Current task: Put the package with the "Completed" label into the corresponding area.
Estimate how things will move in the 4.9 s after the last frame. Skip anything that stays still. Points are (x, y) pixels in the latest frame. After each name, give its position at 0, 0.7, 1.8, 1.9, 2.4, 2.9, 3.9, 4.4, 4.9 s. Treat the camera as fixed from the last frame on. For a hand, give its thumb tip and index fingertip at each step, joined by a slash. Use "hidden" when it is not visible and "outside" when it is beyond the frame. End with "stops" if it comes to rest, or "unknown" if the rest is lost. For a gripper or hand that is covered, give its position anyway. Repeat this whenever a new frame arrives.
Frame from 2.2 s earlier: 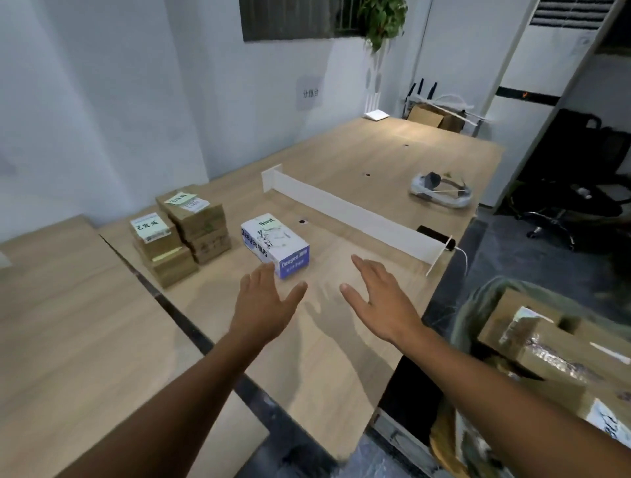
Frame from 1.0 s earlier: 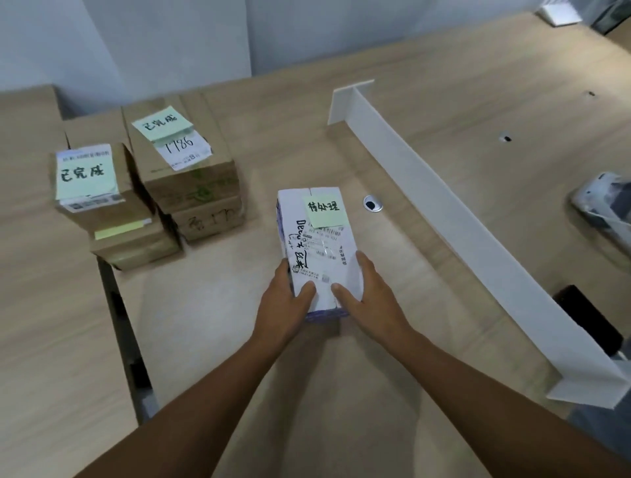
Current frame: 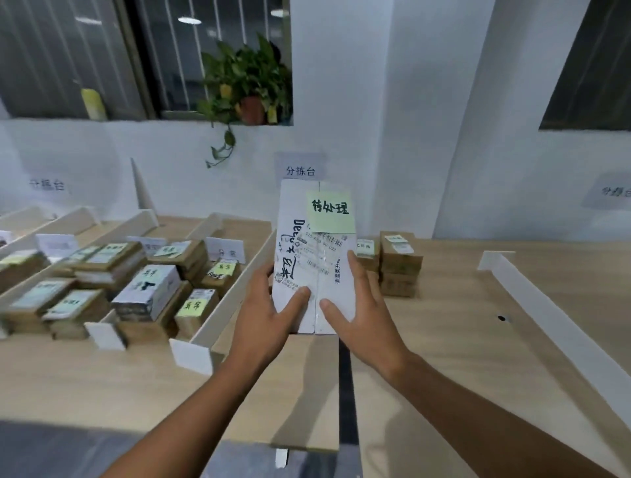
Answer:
white and blue box with green Pending note: (315, 256) outside outside outside outside outside outside outside hidden
left hand: (304, 287)/(283, 259) outside outside outside outside outside outside outside outside
right hand: (321, 302)/(351, 249) outside outside outside outside outside outside outside outside

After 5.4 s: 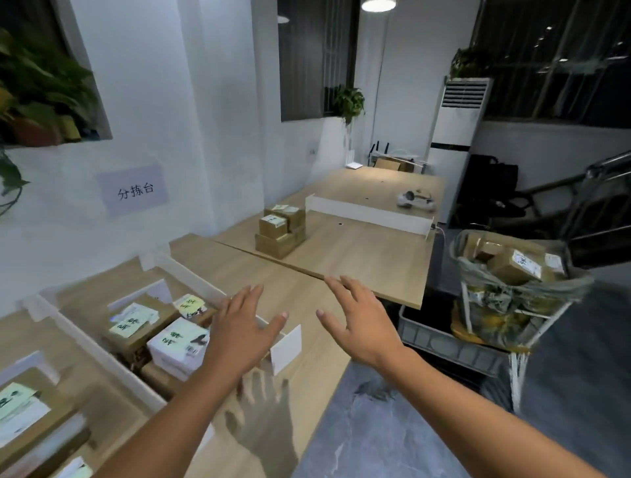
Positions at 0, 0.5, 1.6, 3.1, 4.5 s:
small cardboard box with green Completed note: (273, 226) (273, 226) (273, 226) (290, 220) outside
left hand: (282, 310)/(260, 282) (358, 241)/(338, 227) (309, 216)/(290, 217) (307, 216)/(294, 213) unknown
right hand: (321, 307)/(327, 276) (383, 235)/(384, 217) (324, 213)/(319, 206) (313, 220)/(297, 205) outside

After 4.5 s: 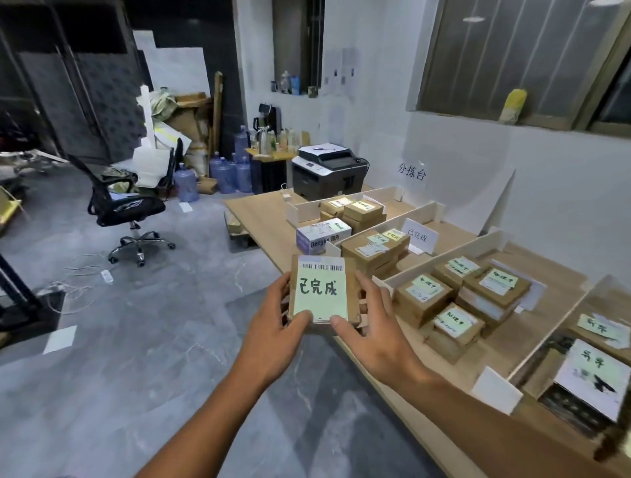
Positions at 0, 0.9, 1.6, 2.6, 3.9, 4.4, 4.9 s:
small cardboard box with green Completed note: (322, 291) (377, 222) (398, 224) hidden hidden hidden hidden
left hand: (307, 311)/(297, 269) (367, 226)/(368, 208) (389, 221)/(395, 216) (585, 370)/(617, 368) unknown
right hand: (332, 316)/(357, 268) (379, 226)/(394, 214) (395, 225)/(411, 223) (630, 440)/outside unknown

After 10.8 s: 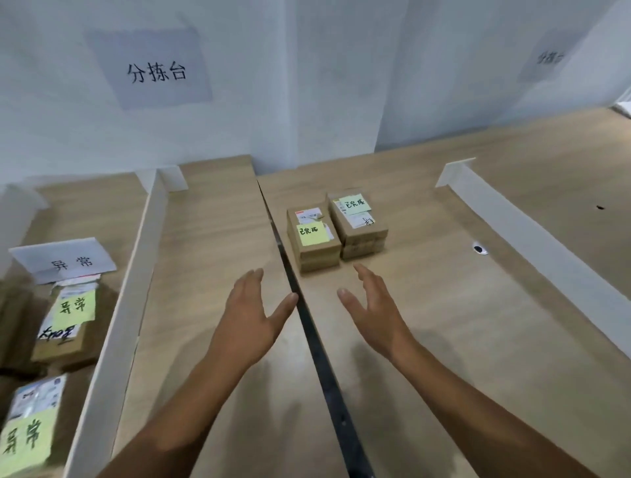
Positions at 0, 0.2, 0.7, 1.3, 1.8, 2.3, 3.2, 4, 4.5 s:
small cardboard box with yellow Completed note: (314, 236) (314, 236) (311, 231) (260, 243) outside hidden outside outside outside
left hand: (295, 292)/(258, 266) (302, 263)/(271, 246) (312, 245)/(302, 234) (253, 275)/(232, 243) unknown
right hand: (339, 287)/(355, 261) (341, 261)/(354, 243) (323, 243)/(335, 229) (271, 268)/(286, 237) outside unknown

